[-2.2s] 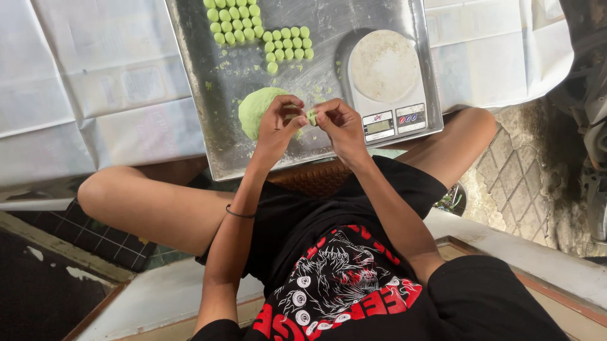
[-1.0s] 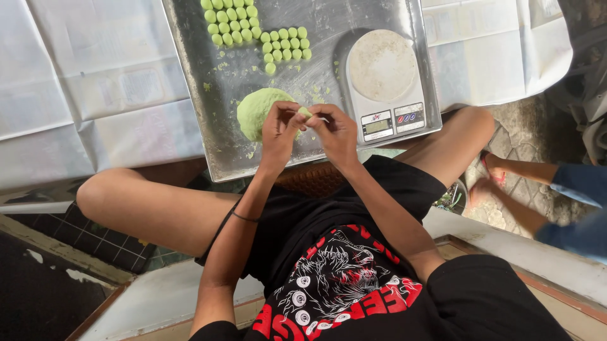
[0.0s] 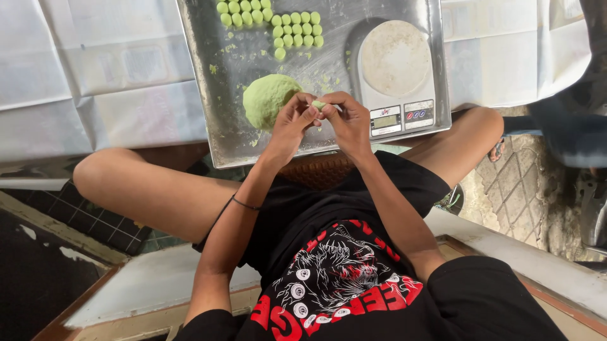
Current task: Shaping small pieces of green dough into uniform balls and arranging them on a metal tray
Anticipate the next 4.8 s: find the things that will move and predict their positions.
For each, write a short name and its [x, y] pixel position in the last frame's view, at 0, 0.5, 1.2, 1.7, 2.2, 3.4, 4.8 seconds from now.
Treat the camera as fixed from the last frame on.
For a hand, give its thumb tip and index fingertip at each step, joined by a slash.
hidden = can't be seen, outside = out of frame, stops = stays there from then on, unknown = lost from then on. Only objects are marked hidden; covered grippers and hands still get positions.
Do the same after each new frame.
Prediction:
small green dough ball: [318, 105] [325, 104] [325, 106] [318, 118] [319, 126] [321, 121] [330, 109]
left hand: [315, 105]/[314, 104] [324, 108]/[320, 100] [325, 108]/[324, 100] [317, 117]/[319, 116] [314, 117]/[319, 117] [315, 112]/[318, 119] [328, 108]/[330, 110]
right hand: [323, 102]/[320, 100] [328, 101]/[333, 98] [330, 101]/[330, 99] [322, 117]/[326, 113] [321, 116]/[323, 117] [318, 121]/[325, 117] [331, 107]/[332, 107]

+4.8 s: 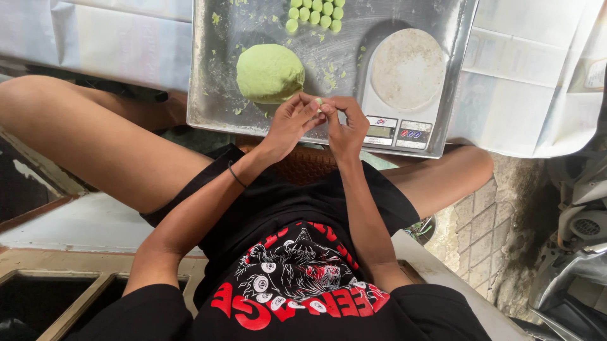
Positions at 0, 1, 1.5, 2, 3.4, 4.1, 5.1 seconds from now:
small green dough ball: [320, 104] [309, 53] [305, 33] stops
small green dough piece: hidden hidden hidden hidden [309, 106] [411, 94] [428, 79]
left hand: [319, 103]/[322, 105] [300, 33]/[305, 20] [303, 45]/[301, 24] [299, 79]/[297, 59] stops
right hand: [322, 102]/[324, 103] [335, 101]/[352, 79] [332, 104]/[340, 84] [295, 101]/[303, 86] [310, 115]/[307, 105] [408, 95]/[417, 87] [301, 109]/[300, 94]

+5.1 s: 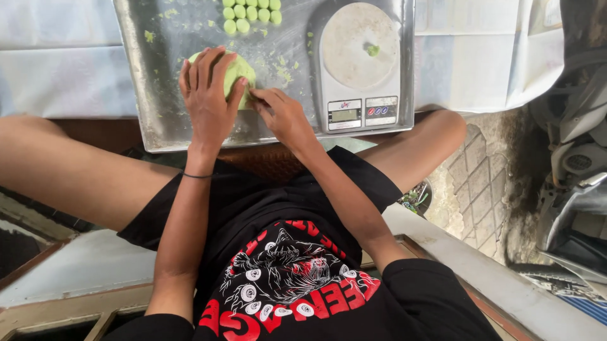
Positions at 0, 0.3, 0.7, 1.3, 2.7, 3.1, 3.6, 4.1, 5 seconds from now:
small green dough piece: [373, 49] [373, 49] [373, 49] [373, 50] [271, 98] [267, 106] [275, 95] [278, 99] [275, 103]
left hand: [243, 76]/[235, 58] [244, 76]/[236, 59] [242, 76]/[234, 58] [241, 77]/[233, 58] [273, 101]/[271, 92] [272, 104]/[273, 107] [270, 100]/[277, 81] [271, 98]/[273, 88] [273, 97]/[272, 99]
right hand: [256, 108]/[251, 92] [259, 109]/[256, 100] [275, 108]/[273, 103] [374, 51]/[377, 47] [286, 101]/[292, 82] [267, 98]/[258, 86] [276, 94]/[274, 91] [280, 97]/[285, 81] [279, 104]/[281, 102]

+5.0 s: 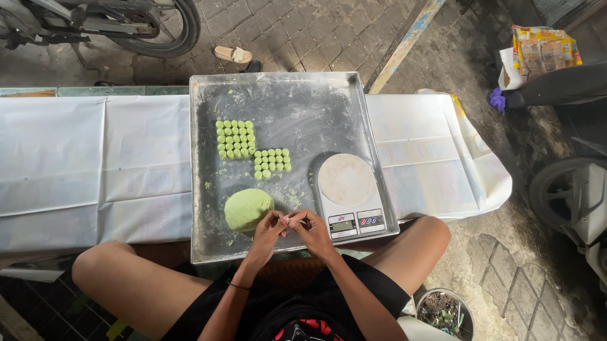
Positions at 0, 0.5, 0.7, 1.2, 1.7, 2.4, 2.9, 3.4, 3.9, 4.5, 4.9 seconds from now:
small green dough piece: [286, 220] [288, 218] [288, 219] [289, 219] [287, 223] [289, 220] [289, 220] [274, 219] [273, 216] [285, 222] [284, 223]
left hand: [286, 217]/[285, 219] [284, 219]/[284, 218] [284, 219]/[284, 219] [288, 220]/[287, 216] [284, 219]/[285, 218] [285, 220]/[287, 218] [291, 223]/[289, 213] [272, 219]/[275, 213] [273, 216]/[271, 210] [288, 223]/[287, 216] [287, 224]/[286, 220]
right hand: [289, 220]/[291, 218] [287, 220]/[289, 212] [290, 217]/[290, 215] [291, 214]/[293, 214] [286, 225]/[289, 223] [289, 219]/[290, 217] [292, 213]/[292, 216] [277, 222]/[272, 205] [283, 220]/[280, 220] [291, 219]/[290, 218] [290, 223]/[288, 224]

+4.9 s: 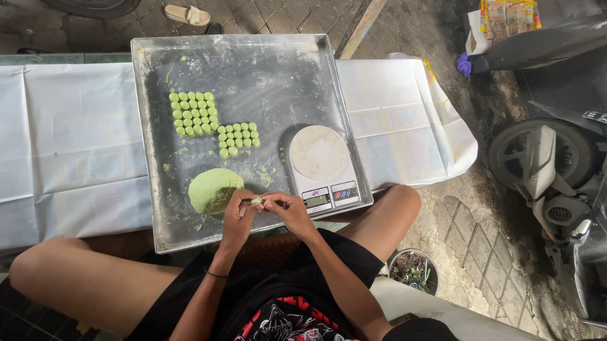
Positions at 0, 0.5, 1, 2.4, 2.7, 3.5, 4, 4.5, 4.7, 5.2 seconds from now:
left hand: [260, 202]/[259, 198] [270, 210]/[261, 188] [262, 207]/[263, 186] [252, 201]/[254, 200] [254, 200]/[254, 199] [251, 197]/[255, 197] [239, 192]/[248, 182] [238, 196]/[246, 172] [236, 198]/[257, 185] [221, 198]/[260, 177]
right hand: [262, 201]/[261, 202] [265, 204]/[265, 198] [261, 205]/[264, 205] [257, 205]/[259, 201] [257, 207]/[263, 201] [257, 204]/[263, 200] [247, 227]/[239, 197] [250, 257]/[240, 198] [257, 250]/[251, 188] [263, 266]/[258, 196]

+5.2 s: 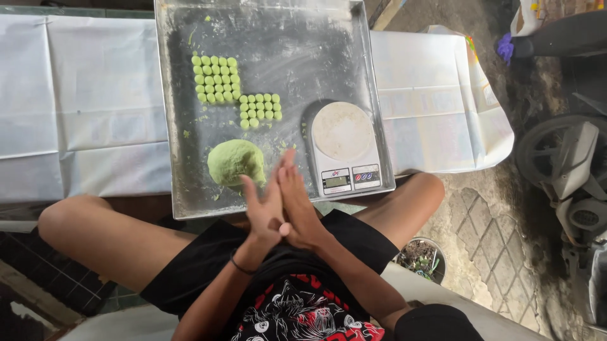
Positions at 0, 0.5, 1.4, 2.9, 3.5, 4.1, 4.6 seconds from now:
left hand: [243, 172]/[283, 154] [278, 189]/[293, 164] [272, 189]/[302, 173] [253, 188]/[295, 160] [252, 191]/[294, 160] [268, 194]/[305, 172] [246, 195]/[287, 159]
right hand: [282, 244]/[280, 173] [287, 257]/[279, 180] [299, 257]/[298, 183] [294, 263]/[289, 188] [296, 276]/[280, 200] [295, 271]/[283, 195] [291, 258]/[289, 186]

